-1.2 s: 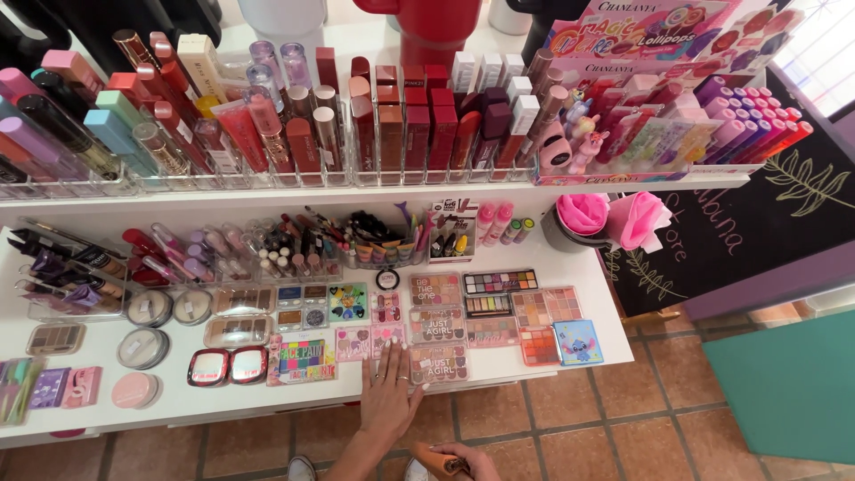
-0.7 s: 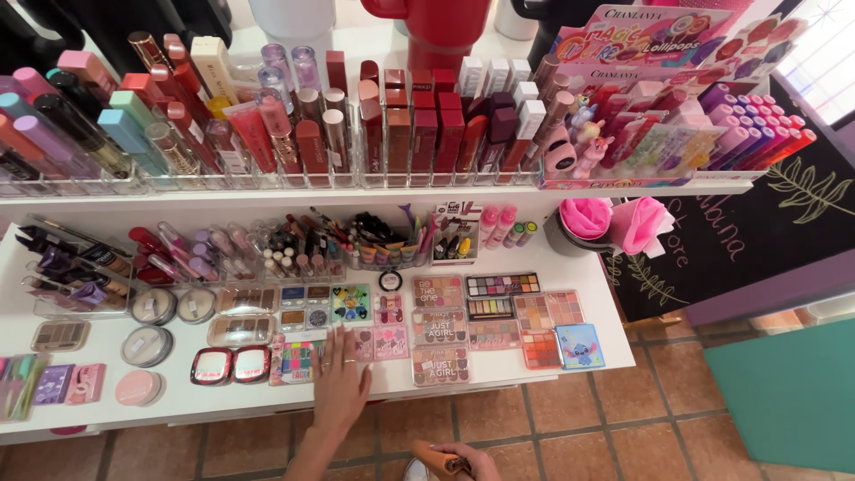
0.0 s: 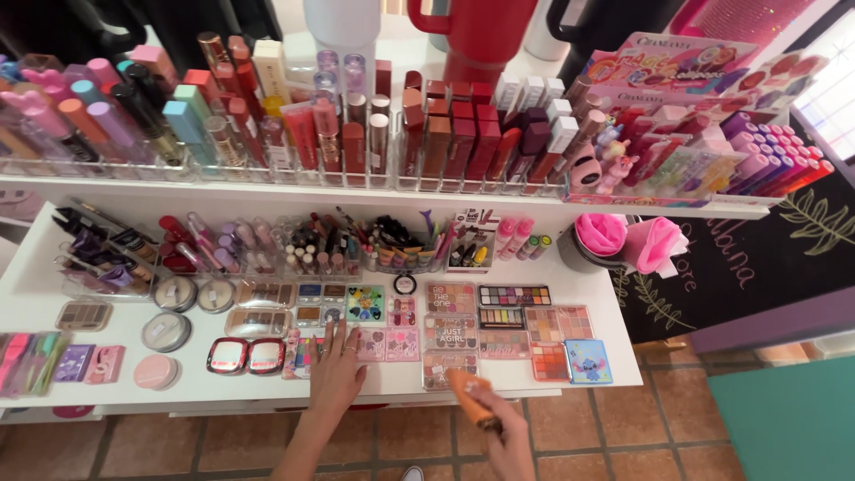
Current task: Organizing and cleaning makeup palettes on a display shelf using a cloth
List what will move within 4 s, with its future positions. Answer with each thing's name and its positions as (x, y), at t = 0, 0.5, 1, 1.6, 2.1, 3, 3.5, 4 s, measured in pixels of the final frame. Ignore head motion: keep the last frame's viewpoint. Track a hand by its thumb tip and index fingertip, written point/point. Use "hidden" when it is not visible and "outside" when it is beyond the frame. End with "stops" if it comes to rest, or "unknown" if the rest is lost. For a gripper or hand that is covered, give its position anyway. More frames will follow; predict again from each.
pink eyeshadow palette: (385, 345) (385, 345) (385, 345) (385, 345) (385, 345) (387, 342) (434, 392) (420, 410)
orange cleaning cloth: (472, 400) (470, 408) (472, 431) (470, 435) (469, 438) (468, 439) (476, 410) (455, 424)
left hand: (362, 367)/(356, 328) (360, 367)/(357, 328) (359, 365)/(358, 324) (359, 365)/(357, 326) (358, 364)/(357, 326) (362, 362)/(364, 321) (422, 425)/(424, 368) (438, 450)/(423, 385)
right hand: (486, 430)/(468, 392) (487, 434)/(468, 400) (487, 449)/(469, 422) (486, 457)/(467, 426) (483, 453)/(465, 429) (486, 459)/(466, 425) (476, 436)/(471, 405) (450, 456)/(441, 431)

